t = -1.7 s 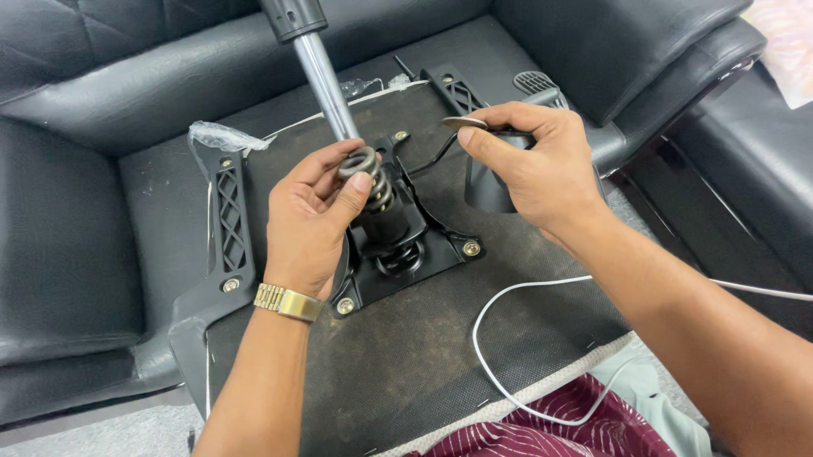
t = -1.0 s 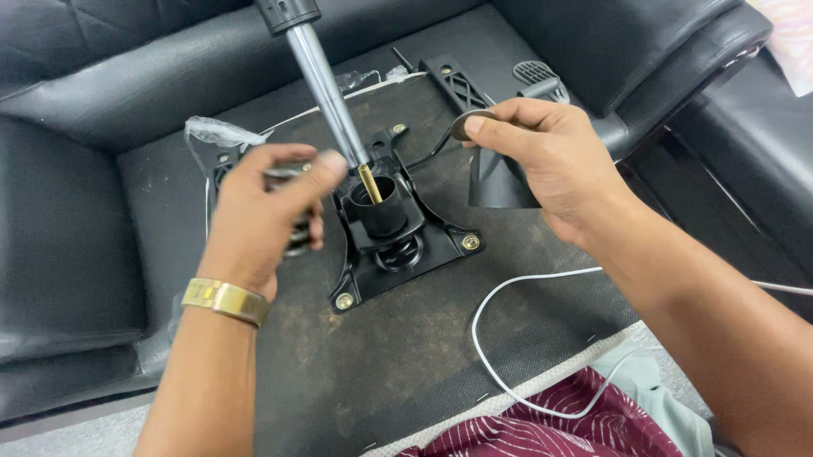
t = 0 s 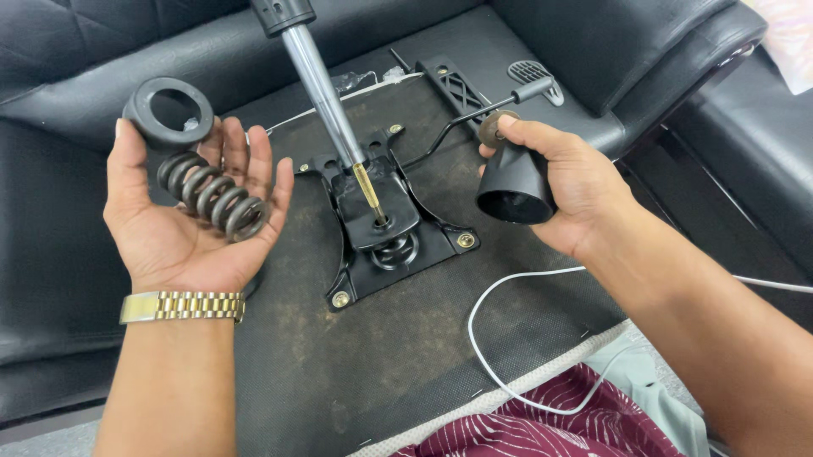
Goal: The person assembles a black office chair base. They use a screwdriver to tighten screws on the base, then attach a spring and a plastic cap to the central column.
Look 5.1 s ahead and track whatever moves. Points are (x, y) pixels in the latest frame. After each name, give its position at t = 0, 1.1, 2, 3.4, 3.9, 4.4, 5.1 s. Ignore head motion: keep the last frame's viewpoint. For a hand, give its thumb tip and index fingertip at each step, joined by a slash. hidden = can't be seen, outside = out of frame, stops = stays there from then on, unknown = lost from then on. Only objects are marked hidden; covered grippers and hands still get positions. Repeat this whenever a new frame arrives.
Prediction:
metal coil spring: (211, 194) (337, 225) (328, 147) (364, 195) (361, 193) (372, 196) (377, 199)
black plastic spring sleeve: (170, 114) (380, 207) (382, 222) stops
round metal washer: (497, 128) (490, 150) (470, 154) (357, 168) (358, 166) hidden hidden
black plastic knob cap: (514, 184) (516, 202) (502, 204) (411, 176) (399, 155) (427, 189) (350, 146)
left hand: (106, 127)/(213, 125) (388, 235)/(350, 203) (302, 89)/(323, 94) (387, 199)/(378, 167) (388, 198)/(380, 170) (349, 184)/(358, 144) (359, 184)/(370, 173)
right hand: (506, 120)/(496, 132) (502, 146)/(490, 160) (484, 149)/(471, 156) (375, 189)/(361, 166) (363, 185)/(353, 144) (362, 172)/(364, 158) (321, 150)/(304, 105)

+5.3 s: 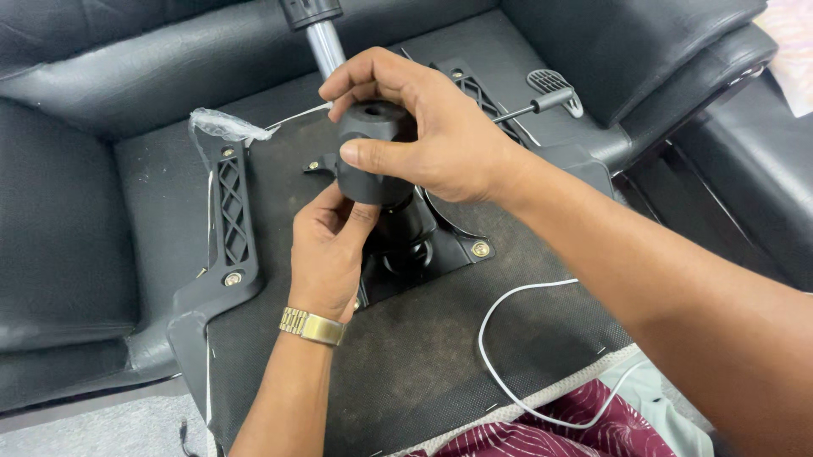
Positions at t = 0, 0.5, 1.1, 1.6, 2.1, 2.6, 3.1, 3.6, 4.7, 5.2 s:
black plastic knob cap: (376, 152) (369, 163) (385, 169) (402, 165) (398, 174) (391, 175) (389, 174) (391, 174) (389, 192) (395, 181)
left hand: (375, 191)/(385, 178) (368, 223)/(363, 185) (379, 205)/(334, 126) (422, 241)/(367, 140) (437, 214)/(391, 174) (427, 226)/(397, 174) (417, 221)/(396, 166) (416, 225)/(393, 182) (450, 225)/(398, 180) (455, 223)/(404, 174)
right hand: (349, 161)/(335, 99) (347, 189)/(319, 105) (369, 214)/(358, 129) (375, 199)/(369, 124) (380, 212)/(377, 117) (346, 203)/(313, 106) (383, 194)/(372, 124) (386, 200)/(383, 139) (388, 202)/(401, 131) (390, 197)/(410, 136)

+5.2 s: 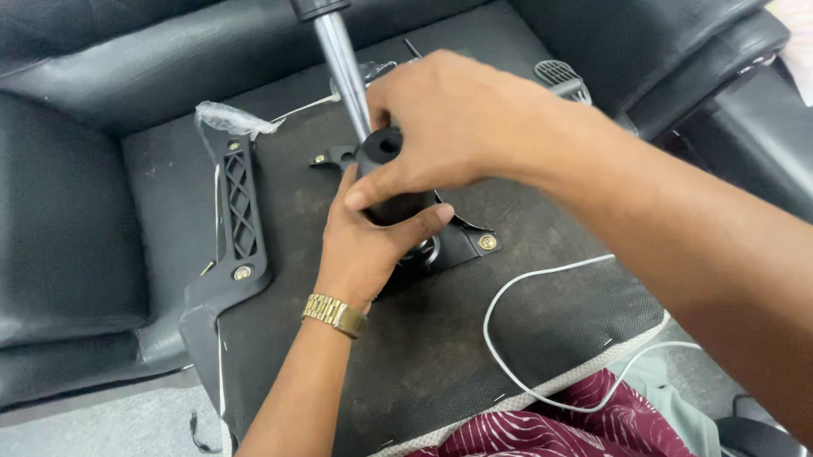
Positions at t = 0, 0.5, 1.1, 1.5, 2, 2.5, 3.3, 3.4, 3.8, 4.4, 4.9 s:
metal coil spring: hidden hidden hidden (392, 184) (374, 182) (378, 187) hidden hidden hidden hidden hidden
black plastic knob cap: (394, 175) (389, 180) (392, 180) (385, 114) (429, 85) (416, 95) (381, 144) (382, 145) (387, 158) (393, 168) (397, 167)
left hand: (453, 215)/(402, 168) (442, 214)/(395, 176) (443, 212)/(388, 166) (428, 227)/(351, 189) (395, 162)/(383, 153) (400, 166)/(369, 137) (412, 186)/(396, 174) (412, 186)/(399, 179) (416, 203)/(398, 191) (444, 223)/(355, 161) (436, 202)/(375, 152)
right hand: (388, 191)/(407, 131) (387, 186)/(384, 121) (372, 171)/(367, 101) (381, 102)/(364, 71) (447, 65)/(429, 28) (434, 77)/(414, 48) (386, 162)/(350, 96) (396, 167)/(359, 97) (406, 176)/(372, 110) (405, 193)/(358, 132) (414, 201)/(379, 127)

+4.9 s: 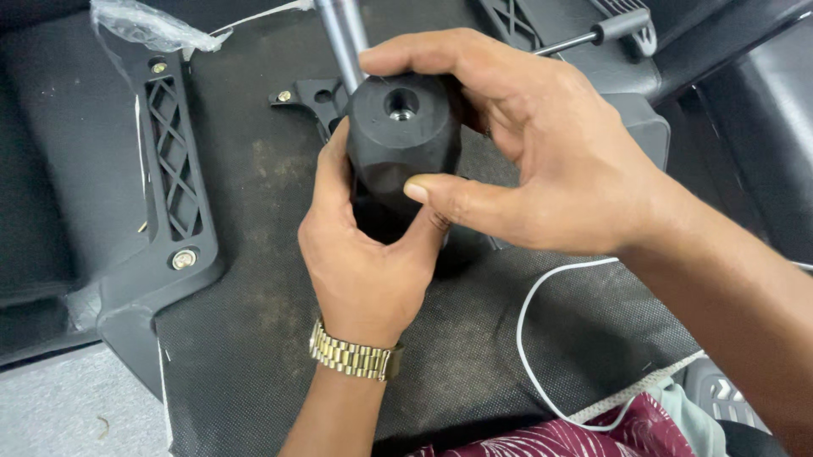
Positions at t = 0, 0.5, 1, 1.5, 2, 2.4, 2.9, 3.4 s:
left hand: (447, 187)/(361, 103) (453, 187)/(360, 117) (438, 203)/(377, 148) (442, 228)/(404, 179) (445, 231)/(403, 179) (450, 231)/(409, 186) (466, 255)/(397, 166) (471, 178)/(377, 112)
right hand: (425, 196)/(376, 66) (416, 186)/(393, 48) (404, 198)/(395, 48) (408, 204)/(417, 64) (408, 198)/(419, 65) (408, 198)/(419, 67) (405, 200)/(410, 83) (403, 201)/(402, 76)

